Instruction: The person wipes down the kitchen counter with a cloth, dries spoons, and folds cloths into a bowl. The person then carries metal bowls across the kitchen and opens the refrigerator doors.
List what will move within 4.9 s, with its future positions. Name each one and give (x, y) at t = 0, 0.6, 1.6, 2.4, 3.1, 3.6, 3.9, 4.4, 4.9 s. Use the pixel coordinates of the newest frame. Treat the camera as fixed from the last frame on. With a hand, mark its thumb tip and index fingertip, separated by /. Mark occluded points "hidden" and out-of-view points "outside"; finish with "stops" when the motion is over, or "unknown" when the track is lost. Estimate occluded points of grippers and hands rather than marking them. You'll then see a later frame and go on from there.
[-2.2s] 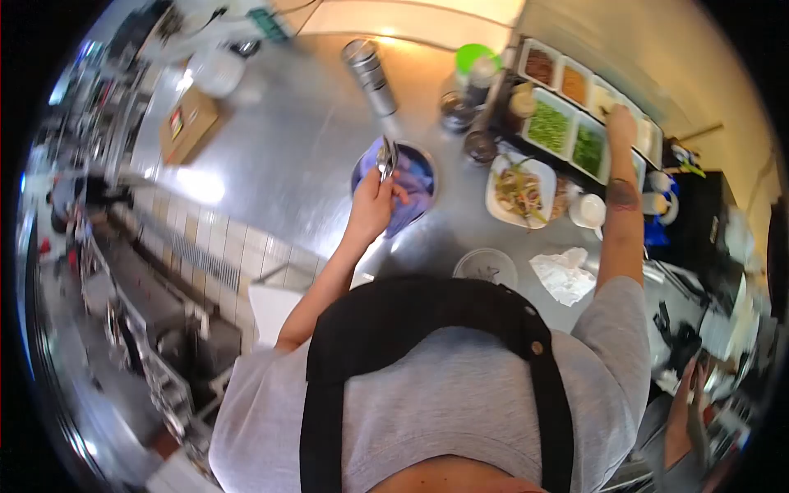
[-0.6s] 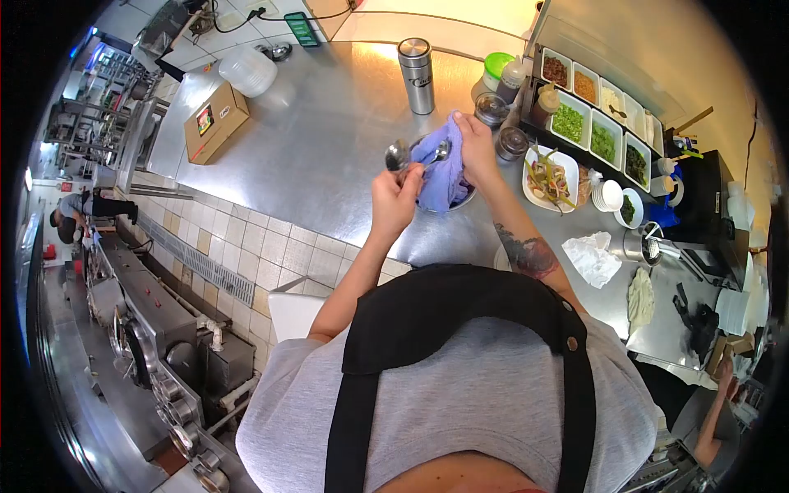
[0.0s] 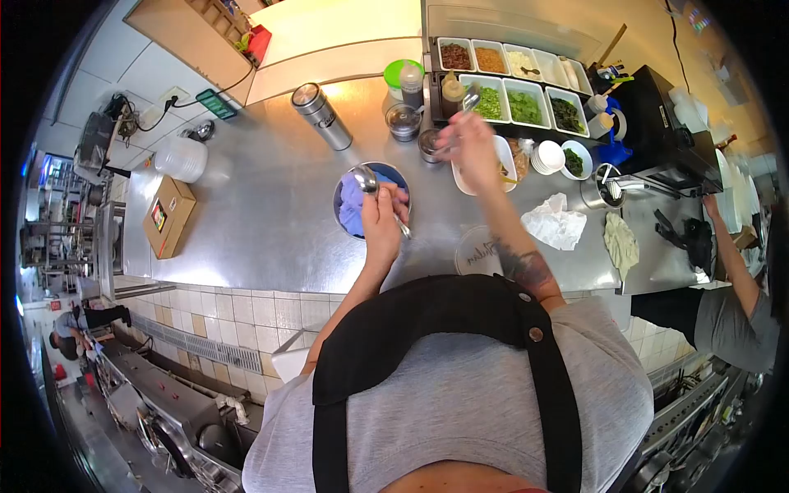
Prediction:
bunch of metal spoons: (369, 182) (324, 210) (378, 228) (325, 197) (376, 162) (374, 166) (375, 164) (376, 103) (381, 108)
small metal spoon: (469, 104) (490, 106) stops
small metal spoon: hidden hidden (357, 218) hidden hidden (462, 66) (460, 60) hidden hidden
left hand: (384, 191)/(393, 187) (333, 220)/(342, 220) (368, 227)/(370, 243) (345, 204)/(355, 210) (381, 178)/(398, 180) (376, 183)/(392, 188) (378, 181)/(395, 186) (389, 121)/(407, 116) (414, 87)/(413, 76)
right hand: (457, 121)/(449, 124) (379, 183)/(384, 176) (357, 166)/(346, 171) (361, 183)/(361, 178) (514, 62)/(515, 66) (470, 71)/(473, 65) (468, 63)/(474, 61) (440, 73)/(437, 73) (428, 83)/(423, 81)

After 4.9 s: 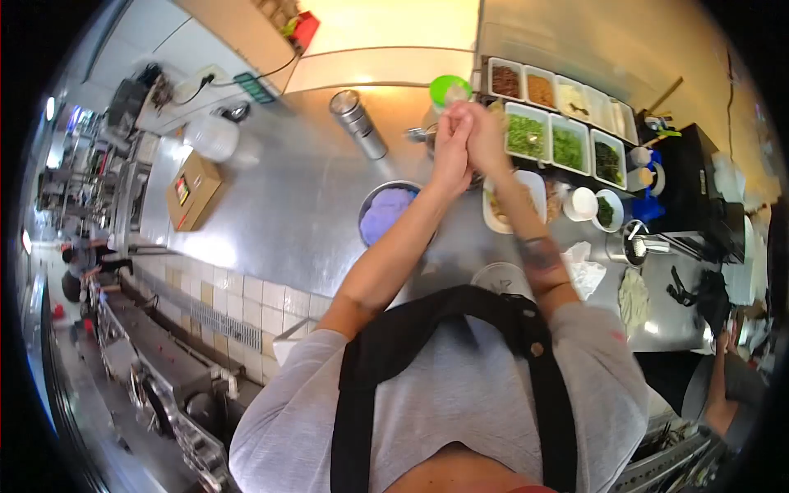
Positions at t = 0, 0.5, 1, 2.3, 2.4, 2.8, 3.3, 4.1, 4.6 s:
bunch of metal spoons: (422, 134) (495, 42) hidden hidden hidden hidden hidden hidden hidden
white paper towel: (583, 270) (583, 270) (583, 270) (468, 343) (480, 343) (553, 320) (529, 297) (489, 305) (404, 353)
clear round plastic lid: (501, 285) (501, 285) (501, 285) (501, 285) (501, 285) (501, 285) (494, 288) (467, 291) (388, 347)
pale yellow rag: (634, 299) (634, 299) (634, 299) (634, 299) (634, 299) (634, 299) (634, 299) (640, 304) (519, 284)
left hand: (460, 119)/(460, 104) (429, 231)/(455, 180) (376, 289)/(380, 238) (462, 309)/(474, 305) (470, 313)/(481, 309) (508, 325)/(501, 306) (470, 299)/(471, 306) (450, 326)/(443, 314) (379, 380)/(371, 373)
right hand: (475, 115)/(470, 111) (521, 71)/(519, 80) (604, 147)/(607, 144) (472, 349)/(471, 341) (482, 358)/(481, 348) (543, 319)/(546, 315) (531, 295)/(528, 293) (629, 301)/(635, 290) (499, 282)/(508, 262)

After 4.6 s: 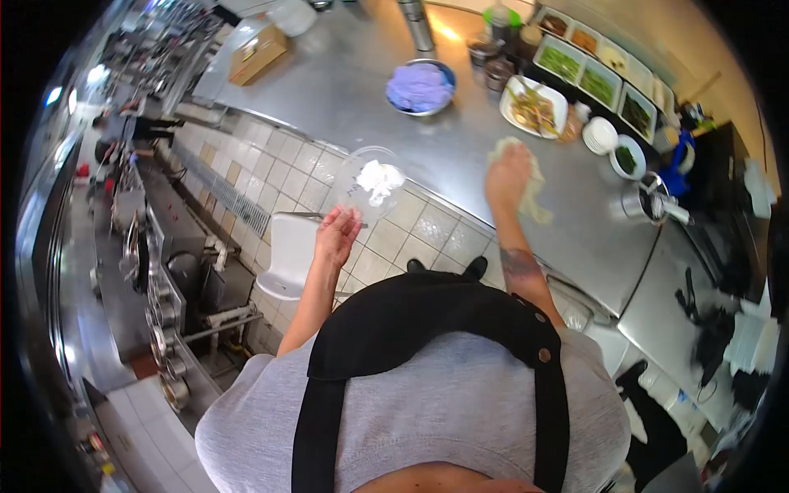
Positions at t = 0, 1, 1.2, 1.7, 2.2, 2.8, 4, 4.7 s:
purple cloth: (418, 88) (411, 84) (390, 70) (299, 65) (309, 118) (411, 123) (398, 156) (422, 109)
white paper towel: (380, 180) (320, 131) (330, 103) (330, 99) stops
clear round plastic lid: (369, 184) (313, 138) (320, 112) (325, 101) stops
pale yellow rag: (520, 180) (589, 226) stops
left hand: (346, 212)/(342, 206) (300, 158)/(296, 156) (307, 126)/(304, 126) (311, 62)/(334, 50) (311, 69)/(342, 80) (408, 104)/(418, 91) (443, 142)/(442, 147) (427, 127)/(436, 121)
right hand: (500, 165)/(513, 148) (439, 74)/(450, 77) (401, 45)/(411, 45) (316, 26)/(323, 22) (356, 161)/(363, 155) (492, 168)/(499, 168) (440, 165)/(447, 157) (533, 128)/(536, 134)

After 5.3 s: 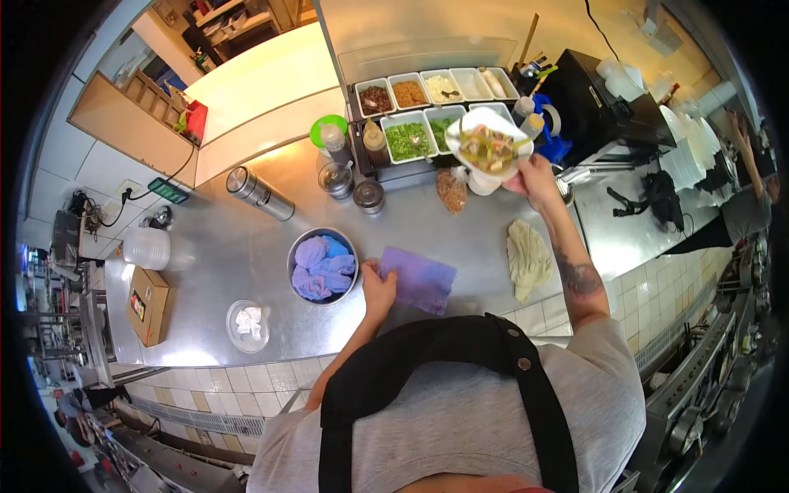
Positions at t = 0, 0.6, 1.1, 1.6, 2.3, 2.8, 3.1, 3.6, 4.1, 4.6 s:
purple cloth: (417, 279) (421, 264) (408, 237) (391, 235) stops
purple-blue cloth: (311, 254) (311, 254) (311, 254) (313, 256) (304, 240) (323, 236) (321, 264) (340, 223) (341, 212) (393, 278)
white square dish of vegetables: (489, 144) (476, 75) stops
left hand: (387, 273)/(376, 264) (383, 274)/(379, 259) (388, 209)/(384, 199) (318, 269)/(306, 260) (260, 232)/(273, 225) (277, 234)/(294, 229) (300, 228)/(325, 217) (294, 218)/(297, 211) (284, 202)/(272, 190) (340, 264)/(326, 264)
right hand: (517, 160)/(511, 160) (479, 85)/(484, 86) (458, 180)/(460, 174) (389, 220)/(387, 192) (305, 220)/(296, 200) (335, 245)/(302, 176) (355, 237)/(346, 232) (375, 162)/(379, 149) (393, 165)/(381, 145) (454, 213)/(448, 206)

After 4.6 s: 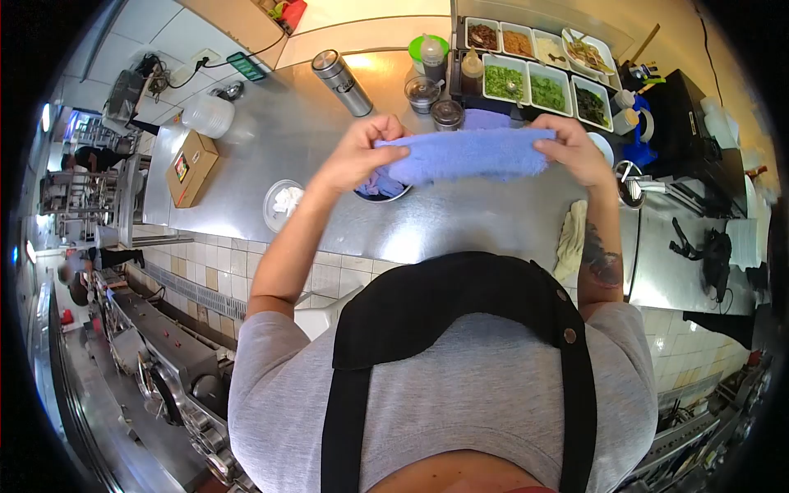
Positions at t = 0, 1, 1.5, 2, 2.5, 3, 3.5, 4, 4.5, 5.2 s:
purple-blue cloth: (466, 155) (485, 160) (495, 119) (479, 116) (479, 116) (479, 116) (479, 116) (479, 116) (479, 116) hidden
blue-purple cloth with pink patch: (379, 173) (379, 173) (379, 173) (394, 166) (385, 151) (358, 110) (373, 124) (415, 156) (433, 109) (461, 134)
left hand: (406, 152)/(393, 147) (474, 145)/(471, 126) (446, 123)/(435, 108) (389, 175)/(383, 164) (371, 145)/(367, 147) (324, 116)/(329, 105) (286, 116)/(307, 98) (345, 126)/(387, 127) (370, 93)/(359, 74) (409, 99)/(421, 110)
right hand: (534, 148)/(531, 140) (500, 176)/(494, 163) (508, 141)/(520, 125) (464, 147)/(475, 119) (465, 148)/(475, 121) (390, 129)/(387, 112) (419, 69)/(398, 73) (476, 108)/(464, 113) (482, 80)/(483, 66) (494, 97)/(497, 101)

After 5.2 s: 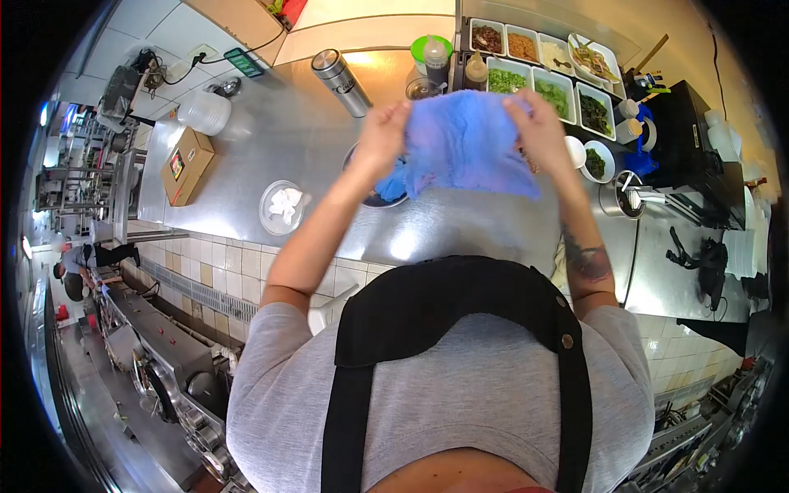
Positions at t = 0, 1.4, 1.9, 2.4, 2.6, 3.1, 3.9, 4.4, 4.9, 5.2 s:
blue-purple cloth with pink patch: (466, 145) (491, 136) (491, 136) (491, 136) (491, 136) (491, 136) (491, 136) (491, 136) hidden hidden
blue-purple cloth: hidden (382, 146) (402, 164) (475, 144) (464, 138) (453, 96) (483, 130) (467, 150) (492, 160) (488, 146)
left hand: (413, 105)/(424, 118) (373, 152)/(366, 146) (396, 125)/(393, 120) (398, 129)/(442, 127) (440, 133)/(439, 117) (401, 68)/(393, 60) (420, 113)/(422, 111) (478, 149)/(477, 136) (479, 121)/(474, 110) (421, 132)/(414, 127)
right hand: (501, 107)/(503, 111) (468, 156)/(480, 124) (425, 185)/(412, 156) (486, 110)/(468, 112) (493, 112)/(484, 113) (511, 83)/(518, 87) (550, 129)/(552, 130) (489, 174)/(489, 150) (512, 141)/(517, 132) (490, 147)/(500, 119)

